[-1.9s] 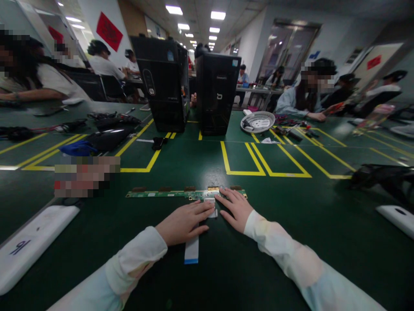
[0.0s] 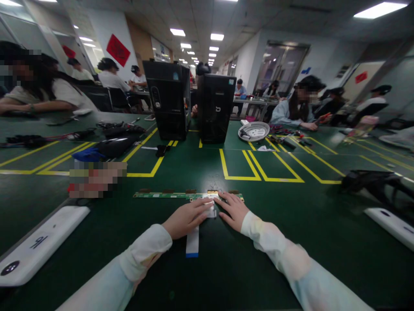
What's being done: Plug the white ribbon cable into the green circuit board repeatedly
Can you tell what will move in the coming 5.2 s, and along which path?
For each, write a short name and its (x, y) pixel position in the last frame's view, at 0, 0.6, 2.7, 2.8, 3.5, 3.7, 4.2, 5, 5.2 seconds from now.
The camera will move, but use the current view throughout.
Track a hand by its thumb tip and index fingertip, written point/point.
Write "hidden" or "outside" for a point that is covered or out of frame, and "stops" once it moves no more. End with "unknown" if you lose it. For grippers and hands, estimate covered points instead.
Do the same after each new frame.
white ribbon cable: (193, 235) (193, 225) (299, 214) (304, 203) (306, 194) (307, 198) (306, 198) (229, 191) (192, 206)
long green circuit board: (188, 195) (189, 197) (319, 214) (322, 205) (324, 196) stops
left hand: (205, 215)/(214, 205) (171, 228)/(175, 210) (163, 239)/(164, 220) stops
right hand: (220, 214)/(214, 199) (218, 214)/(213, 199) (317, 229)/(321, 224) (320, 217)/(325, 215) (322, 203)/(325, 206) (321, 205)/(325, 207) (315, 207)/(316, 205) (237, 199)/(233, 192) (203, 213)/(198, 202)

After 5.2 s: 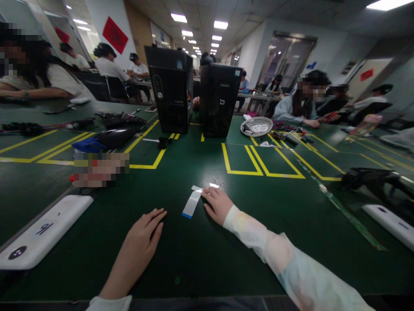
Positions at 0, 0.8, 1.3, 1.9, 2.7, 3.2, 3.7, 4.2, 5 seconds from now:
white ribbon cable: (195, 198) (165, 242) stops
long green circuit board: (326, 192) (326, 192) (326, 192) (327, 195) (299, 214) (298, 214) (249, 197) (206, 189) (188, 193)
right hand: (206, 205)/(201, 195) (182, 260)/(173, 235) (284, 186)/(287, 180) (312, 194)/(322, 194) (322, 225)/(319, 213) (343, 236)/(334, 220) (293, 216)/(288, 204) (241, 201)/(239, 191) (225, 203)/(217, 196)

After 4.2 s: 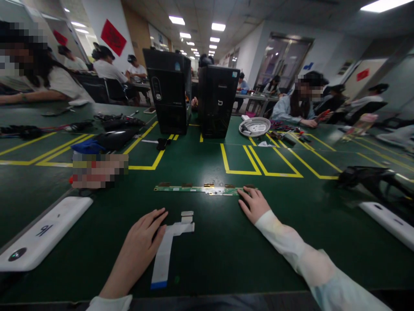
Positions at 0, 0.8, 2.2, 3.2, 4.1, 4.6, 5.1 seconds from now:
white ribbon cable: (166, 240) (166, 240) (193, 247) (195, 249) (194, 242) (195, 223) (195, 223)
long green circuit board: (204, 189) (186, 193) (190, 192) stops
left hand: (165, 226)/(166, 212) (164, 227)/(166, 213) (213, 230)/(217, 212) (212, 221)/(217, 208) (211, 220)/(217, 207) (188, 212)/(193, 202) (156, 229)/(160, 216)
right hand: (240, 200)/(237, 191) (224, 203)/(216, 196) (223, 208)/(216, 197) stops

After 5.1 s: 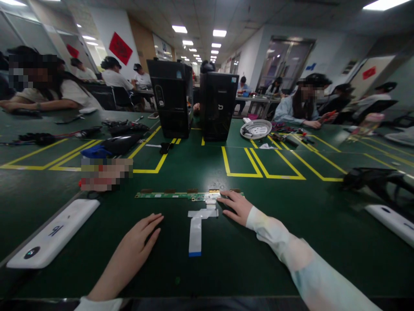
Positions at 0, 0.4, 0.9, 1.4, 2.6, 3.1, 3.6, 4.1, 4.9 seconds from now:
white ribbon cable: (196, 225) (197, 225) (199, 226) (247, 239) (302, 191) (302, 183) (302, 187) (302, 186) (224, 197)
long green circuit board: (190, 195) (188, 195) (192, 197) (245, 208) (323, 196) (321, 189) stops
right hand: (224, 211)/(218, 200) (219, 214)/(212, 204) (219, 222)/(211, 208) (273, 247)/(262, 228) (317, 200)/(320, 198) (316, 194)/(321, 192) (317, 194)/(320, 193) (309, 196)/(310, 193) (233, 210)/(228, 199)

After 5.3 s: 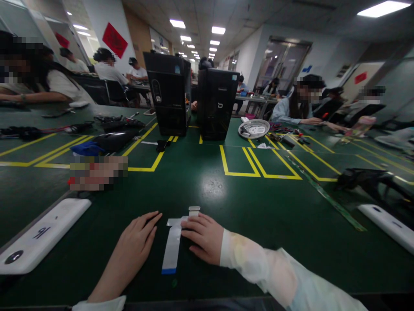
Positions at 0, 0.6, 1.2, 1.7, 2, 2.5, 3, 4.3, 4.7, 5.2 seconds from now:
white ribbon cable: (175, 236) (170, 246) (170, 246) (170, 246) (170, 246) (170, 246) (170, 246) (170, 246) (170, 246) (184, 267)
long green circuit board: (319, 188) (319, 188) (319, 189) (305, 192) (305, 211) (288, 206) (275, 202) (193, 195) stops
left hand: (156, 229)/(161, 215) (157, 229)/(160, 214) (157, 229)/(161, 214) (157, 230)/(159, 215) (157, 229)/(159, 215) (158, 229)/(160, 215) (158, 229)/(160, 214) (158, 229)/(161, 215) (162, 232)/(167, 216) (197, 248)/(207, 228)
right hand: (190, 251)/(180, 234) (204, 247)/(193, 226) (306, 190)/(315, 189) (312, 204)/(310, 199) (327, 232)/(321, 223) unknown

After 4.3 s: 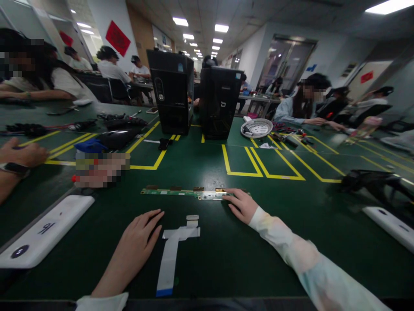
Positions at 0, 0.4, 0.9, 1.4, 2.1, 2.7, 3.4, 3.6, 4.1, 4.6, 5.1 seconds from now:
white ribbon cable: (171, 245) (171, 245) (185, 265) (205, 245) (206, 248) (205, 248) (204, 246) (204, 246) (205, 249) stops
left hand: (160, 227)/(163, 213) (164, 230)/(169, 214) (199, 247)/(209, 227) (220, 230)/(224, 214) (223, 229)/(223, 211) (221, 225)/(223, 210) (218, 222)/(223, 209) (218, 222)/(223, 210) (220, 224)/(224, 210) stops

